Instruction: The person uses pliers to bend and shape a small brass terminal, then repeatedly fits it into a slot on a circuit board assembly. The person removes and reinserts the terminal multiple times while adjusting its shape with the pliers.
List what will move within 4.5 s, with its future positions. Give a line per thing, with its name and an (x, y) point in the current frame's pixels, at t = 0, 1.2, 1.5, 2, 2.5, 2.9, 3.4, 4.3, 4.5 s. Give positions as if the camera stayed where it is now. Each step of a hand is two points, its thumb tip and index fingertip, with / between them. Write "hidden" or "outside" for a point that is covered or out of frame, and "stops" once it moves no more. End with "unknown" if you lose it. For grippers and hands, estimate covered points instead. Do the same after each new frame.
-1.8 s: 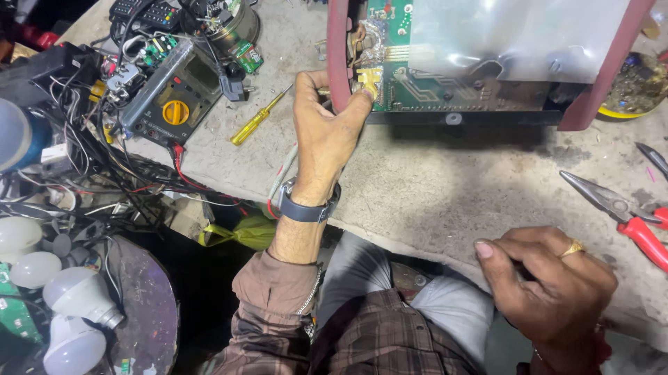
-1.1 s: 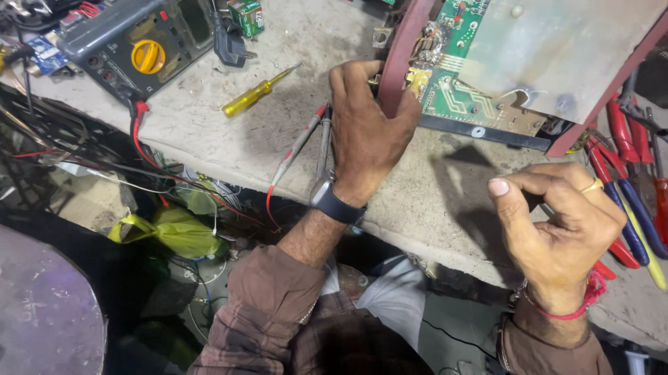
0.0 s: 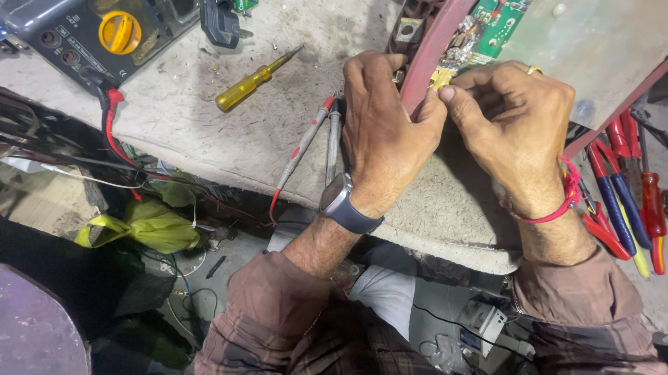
small brass terminal: (441, 79) (440, 76) (440, 75) (443, 71) (436, 96) (423, 130) (428, 152) (469, 181) (473, 181)
red-handled needle-nose pliers: (599, 229) (599, 229) (599, 229) (599, 229) (599, 229) (599, 229) (599, 229) (588, 233) (580, 227)
maroon-framed circuit board assembly: (548, 52) (546, 36) (548, 33) (551, 34) (554, 52) (540, 80) (539, 101) (518, 137) (518, 137)
left hand: (434, 93)/(392, 59) (428, 98)/(393, 55) (429, 98)/(393, 56) (433, 95)/(393, 56) (428, 109)/(396, 69) (413, 146)/(394, 94) (399, 141)/(385, 101) (456, 190)/(460, 182) (463, 190)/(467, 185)
right hand: (451, 89)/(462, 85) (446, 76)/(466, 84) (446, 74)/(465, 81) (447, 75)/(466, 76) (448, 105)/(455, 84) (436, 135)/(451, 136) (443, 158)/(458, 160) (589, 249)/(614, 241) (568, 242)/(606, 228)

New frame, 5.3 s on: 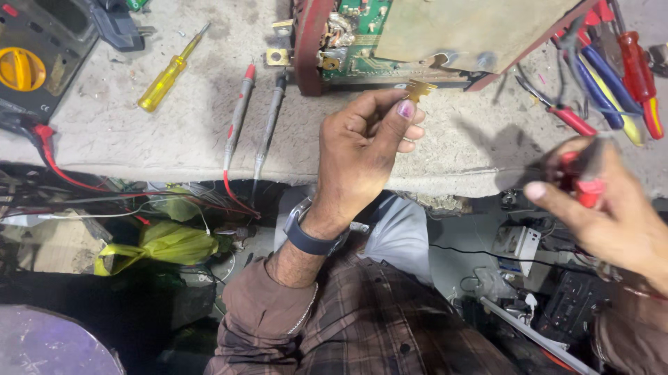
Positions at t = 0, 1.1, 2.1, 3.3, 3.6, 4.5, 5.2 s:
small brass terminal: (419, 91) (444, 108) (438, 101) (436, 105) (433, 101) (419, 111) (458, 35)
red-handled needle-nose pliers: (587, 179) (491, 138) (471, 122) (479, 127) (474, 126) (553, 116) (553, 116)
left hand: (407, 108)/(411, 96) (433, 124)/(437, 109) (429, 119)/(437, 108) (423, 125)/(432, 113) (422, 124)/(429, 109) (405, 129)/(400, 116) unknown
right hand: (537, 188)/(557, 162) (476, 160)/(497, 123) (461, 143)/(480, 121) (459, 143)/(492, 133) (458, 142)/(477, 127) (462, 143)/(470, 122) (456, 42)/(476, 13)

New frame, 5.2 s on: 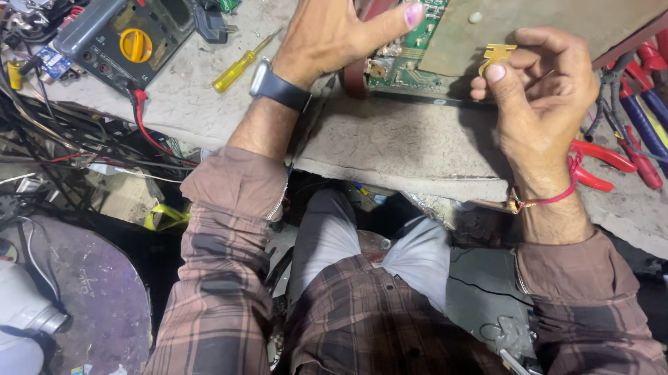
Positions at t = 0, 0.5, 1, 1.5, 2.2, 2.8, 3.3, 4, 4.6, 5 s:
small brass terminal: (497, 57) (400, 42) (394, 25) (393, 29) (398, 28) (393, 20) (392, 24) (386, 22) (387, 24) (389, 27)
right hand: (493, 63)/(516, 39) (418, 39)/(415, 15) (401, 36)/(402, 24) (406, 39)/(395, 22) (410, 47)/(403, 31) (413, 43)/(403, 21) (411, 39)/(408, 20) (406, 34)/(398, 15) (408, 36)/(400, 17) (411, 39)/(403, 22)

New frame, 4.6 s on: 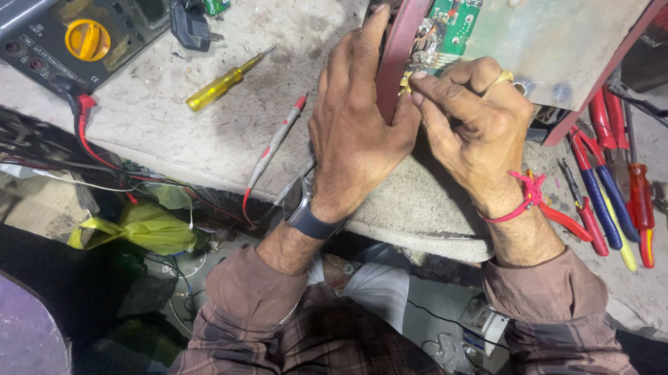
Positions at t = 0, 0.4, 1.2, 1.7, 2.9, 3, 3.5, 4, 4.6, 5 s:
small brass terminal: (407, 83) (407, 86) (413, 84) (418, 85) stops
maroon-framed circuit board assembly: (514, 50) (517, 47) (516, 54) (519, 61) (521, 52) (520, 48) (520, 50) (519, 60) (510, 75) (520, 74)
left hand: (406, 100)/(375, 19) (407, 99)/(375, 20) (410, 95)/(380, 13) (411, 94)/(386, 17) (413, 94)/(386, 11) (411, 93)/(381, 6) (414, 92)/(378, 6) (413, 93)/(384, 18) (412, 95)/(386, 11) (418, 91)/(393, 18)
right hand: (424, 97)/(423, 80) (425, 100)/(422, 83) (435, 101)/(437, 81) (451, 94)/(460, 79) (449, 99)/(455, 90) (454, 97)/(458, 87) (463, 93)/(467, 85) (478, 93)/(481, 82) (449, 87)/(456, 78) (433, 85)/(449, 83)

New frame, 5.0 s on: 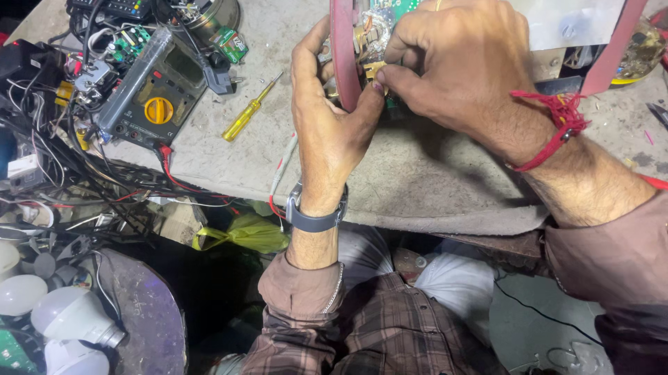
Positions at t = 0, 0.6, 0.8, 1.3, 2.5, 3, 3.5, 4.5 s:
small brass terminal: (375, 73) (374, 80) (371, 78) (369, 79) (365, 73) (371, 78) (371, 83) (357, 84)
maroon-framed circuit board assembly: (485, 31) (468, 30) (454, 22) (437, 22) (449, 22) (458, 34) (459, 27) (422, 9)
left hand: (379, 82)/(327, 27) (376, 105)/(315, 36) (373, 104)/(309, 39) (369, 105)/(304, 45) (370, 86)/(312, 45) (371, 92)/(315, 48) (370, 97)/(314, 50) (362, 96)/(303, 50)
right hand: (388, 73)/(403, 66) (388, 71)/(406, 69) (381, 65)/(395, 63) (372, 67)/(394, 60) (375, 69)/(392, 63) (406, 33)/(423, 33) outside (392, 63)/(410, 61)

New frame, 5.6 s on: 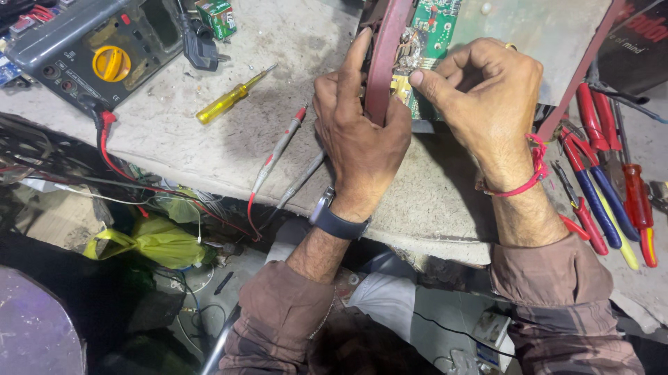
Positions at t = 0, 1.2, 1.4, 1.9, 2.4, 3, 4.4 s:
maroon-framed circuit board assembly: (488, 50) (499, 56) (499, 59) (496, 57) stops
right hand: (424, 77)/(443, 83) (430, 80)/(444, 82) (421, 82)/(443, 85) (411, 79)/(436, 85) (409, 78)/(435, 80) stops

